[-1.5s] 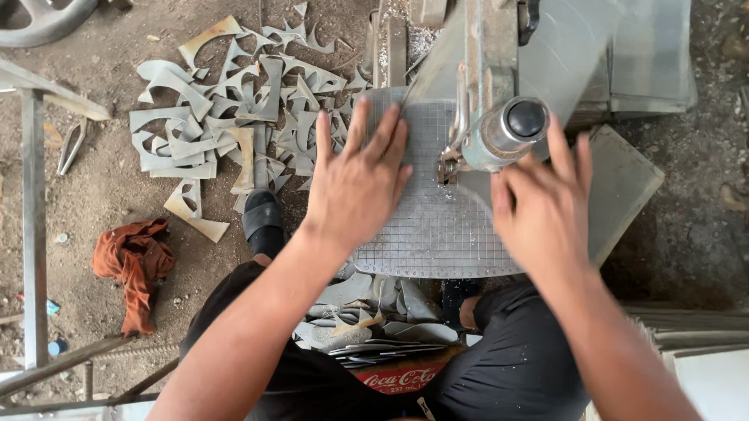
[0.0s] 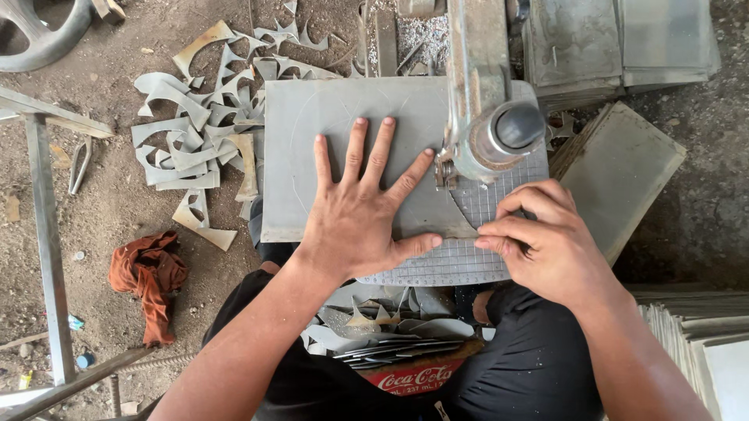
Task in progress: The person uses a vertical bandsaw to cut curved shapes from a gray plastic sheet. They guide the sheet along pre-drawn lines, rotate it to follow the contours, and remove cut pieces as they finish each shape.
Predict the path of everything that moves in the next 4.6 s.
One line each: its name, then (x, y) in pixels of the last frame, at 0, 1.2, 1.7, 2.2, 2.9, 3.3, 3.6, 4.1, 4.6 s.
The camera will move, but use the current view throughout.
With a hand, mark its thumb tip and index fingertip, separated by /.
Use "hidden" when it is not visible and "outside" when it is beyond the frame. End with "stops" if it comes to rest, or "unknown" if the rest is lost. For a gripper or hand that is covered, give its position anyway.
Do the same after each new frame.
gray plastic sheet with drawn lines: (357, 154) (346, 134) (325, 187) (326, 182) (370, 250) (430, 304) (460, 308) (468, 293) (464, 289)
left hand: (444, 242)/(426, 152) (414, 164)/(415, 110) (417, 182)/(396, 118) (417, 170)/(391, 106) (411, 201)/(355, 162) (412, 288)/(396, 229) (439, 318)/(429, 249) (451, 308)/(435, 240) (432, 302)/(434, 243)
right hand: (491, 245)/(484, 231) (492, 197)/(483, 188) (502, 149)/(511, 121) (513, 130)/(505, 114) (467, 211)/(471, 190) (444, 325)/(454, 273) (478, 315)/(483, 278) (482, 290)/(489, 264) (480, 287)/(486, 265)

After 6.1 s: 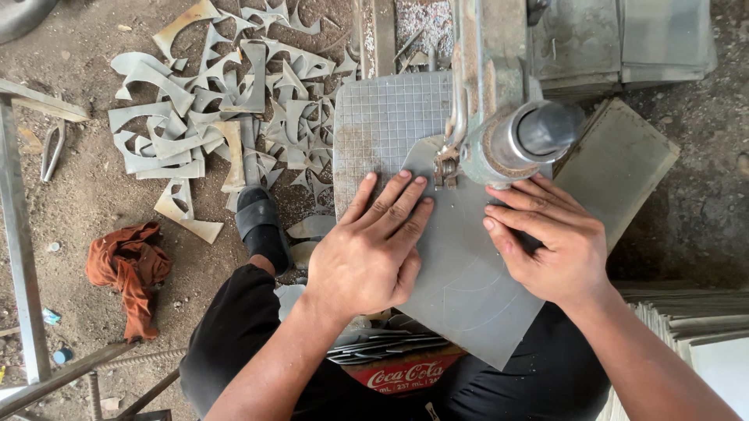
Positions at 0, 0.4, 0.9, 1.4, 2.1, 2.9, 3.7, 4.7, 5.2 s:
gray plastic sheet with drawn lines: (468, 246) (468, 235) (483, 217) (485, 197) (471, 170) (462, 138) (427, 105) (375, 81) (351, 110)
left hand: (408, 250)/(424, 200) (414, 219)/(417, 166) (423, 212)/(414, 158) (426, 190)/(413, 133) (420, 137)/(410, 81) (410, 100)/(395, 46) (404, 83)/(380, 25) (404, 179)/(379, 77) (430, 183)/(348, 111)
right hand: (490, 219)/(492, 209) (487, 208)/(495, 191) (504, 179)/(497, 150) (511, 144)/(497, 103) (529, 93)/(523, 78) (477, 164)/(489, 119) (446, 94)/(437, 47) (392, 62)/(378, 16) unknown

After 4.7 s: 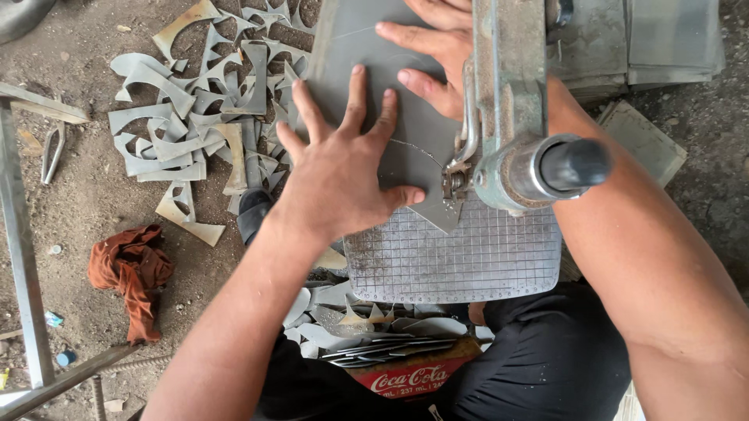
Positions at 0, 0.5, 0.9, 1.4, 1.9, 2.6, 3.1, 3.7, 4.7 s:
gray plastic sheet with drawn lines: (386, 99) (361, 132) (359, 145) (349, 208) (335, 182) (334, 171) (333, 216) (357, 284) (533, 199)
left hand: (415, 203)/(390, 94) (442, 209)/(357, 132) (412, 247)/(428, 184) (442, 265)/(432, 212) (424, 242)/(426, 193) (423, 225)/(427, 177) (400, 213)/(395, 162) (421, 266)/(383, 207) (454, 278)/(457, 253)

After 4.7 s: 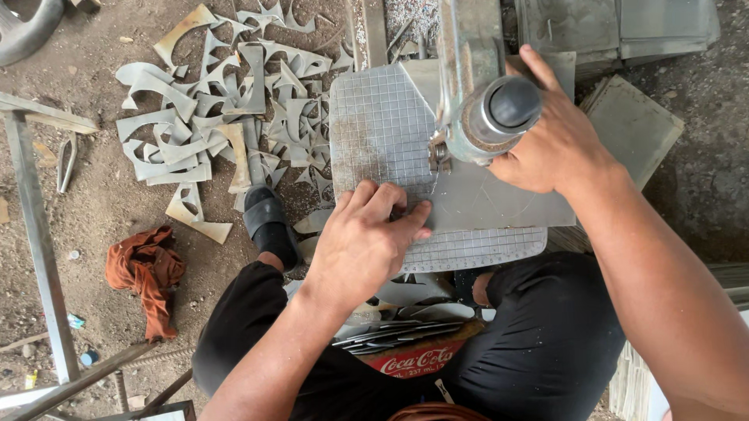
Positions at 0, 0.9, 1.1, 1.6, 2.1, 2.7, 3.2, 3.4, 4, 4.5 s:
gray plastic sheet with drawn lines: (497, 158) (487, 142) (487, 134) (486, 125) (519, 156) (511, 165) (510, 155) (512, 152) (528, 209) (438, 285)
small pointed gray offcut: hidden hidden hidden hidden hidden hidden (404, 113) (408, 112) (348, 57) hidden
left hand: (424, 234)/(426, 210) (412, 217)/(418, 193) (414, 212)/(418, 189) (415, 200)/(413, 180) (408, 185)/(403, 154) (401, 163)/(406, 121) (401, 148)/(408, 105) (400, 147)/(409, 104) (347, 101)/(329, 60) (423, 293)/(404, 237)
right hand: (484, 152)/(462, 119) (479, 143)/(461, 105) (478, 134)/(461, 108) (473, 127)/(466, 65) (475, 191)/(479, 119) (454, 186)/(487, 127) (458, 173)/(485, 107) (461, 170)/(484, 104) (487, 196)/(530, 142) (461, 295)/(462, 250)

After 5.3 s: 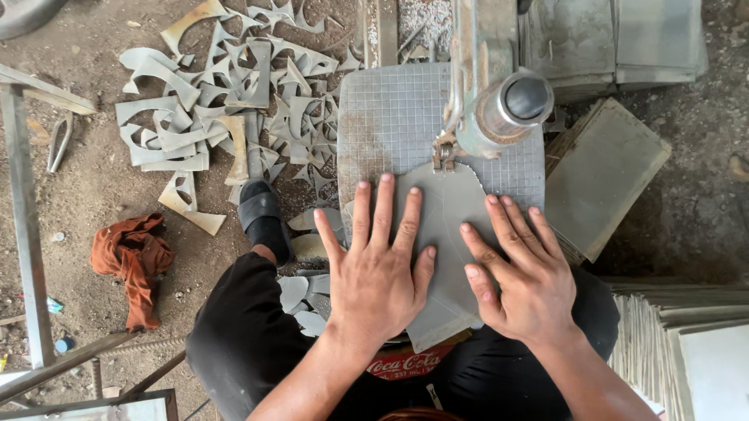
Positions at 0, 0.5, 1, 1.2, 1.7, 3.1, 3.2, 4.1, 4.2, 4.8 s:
gray plastic sheet with drawn lines: (435, 251) (434, 238) (437, 220) (439, 209) (435, 179) (442, 145) (443, 138) (460, 119) (461, 117) (465, 110)
left hand: (427, 249)/(410, 190) (430, 226)/(408, 160) (423, 197)/(409, 132) (421, 182)/(409, 120) (417, 141)/(423, 86) (406, 150)/(386, 99) (407, 139)/(389, 86) (421, 104)/(421, 51) (423, 99)/(426, 47) (433, 86)/(441, 41)
right hand: (472, 262)/(464, 229) (474, 240)/(462, 208) (469, 219)/(460, 186) (471, 209)/(461, 175) (456, 181)/(462, 144) (473, 239)/(470, 187) (469, 235)/(470, 182) (455, 209)/(472, 163) (453, 206)/(473, 161) (448, 198)/(469, 152)

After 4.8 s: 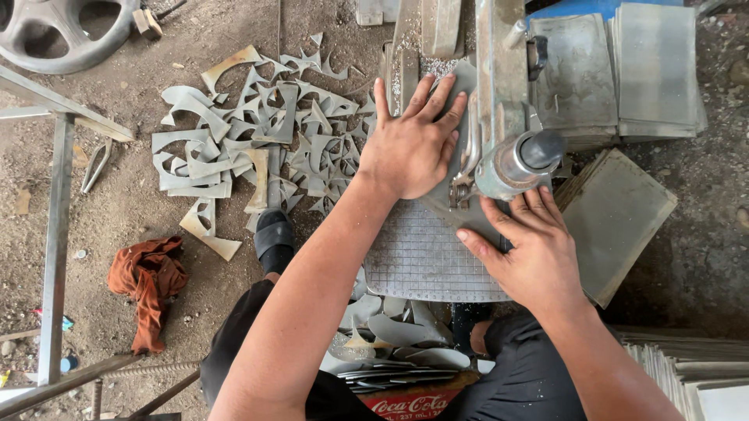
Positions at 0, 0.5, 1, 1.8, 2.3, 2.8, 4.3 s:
gray plastic sheet with drawn lines: (480, 158) (482, 158) (490, 147) (512, 169) (530, 204) (528, 215) (517, 221)
left hand: (450, 135)/(459, 96) (465, 115)/(477, 84) (487, 110)/(459, 96) (457, 245)/(435, 218) (432, 222)/(430, 209) (427, 211)/(431, 198) (398, 211)/(395, 191)
right hand: (461, 238)/(482, 197) (458, 236)/(484, 195) (494, 241)/(491, 205) (489, 232)/(505, 140) (468, 236)/(509, 184) (475, 245)/(498, 198) (484, 277)/(493, 254)

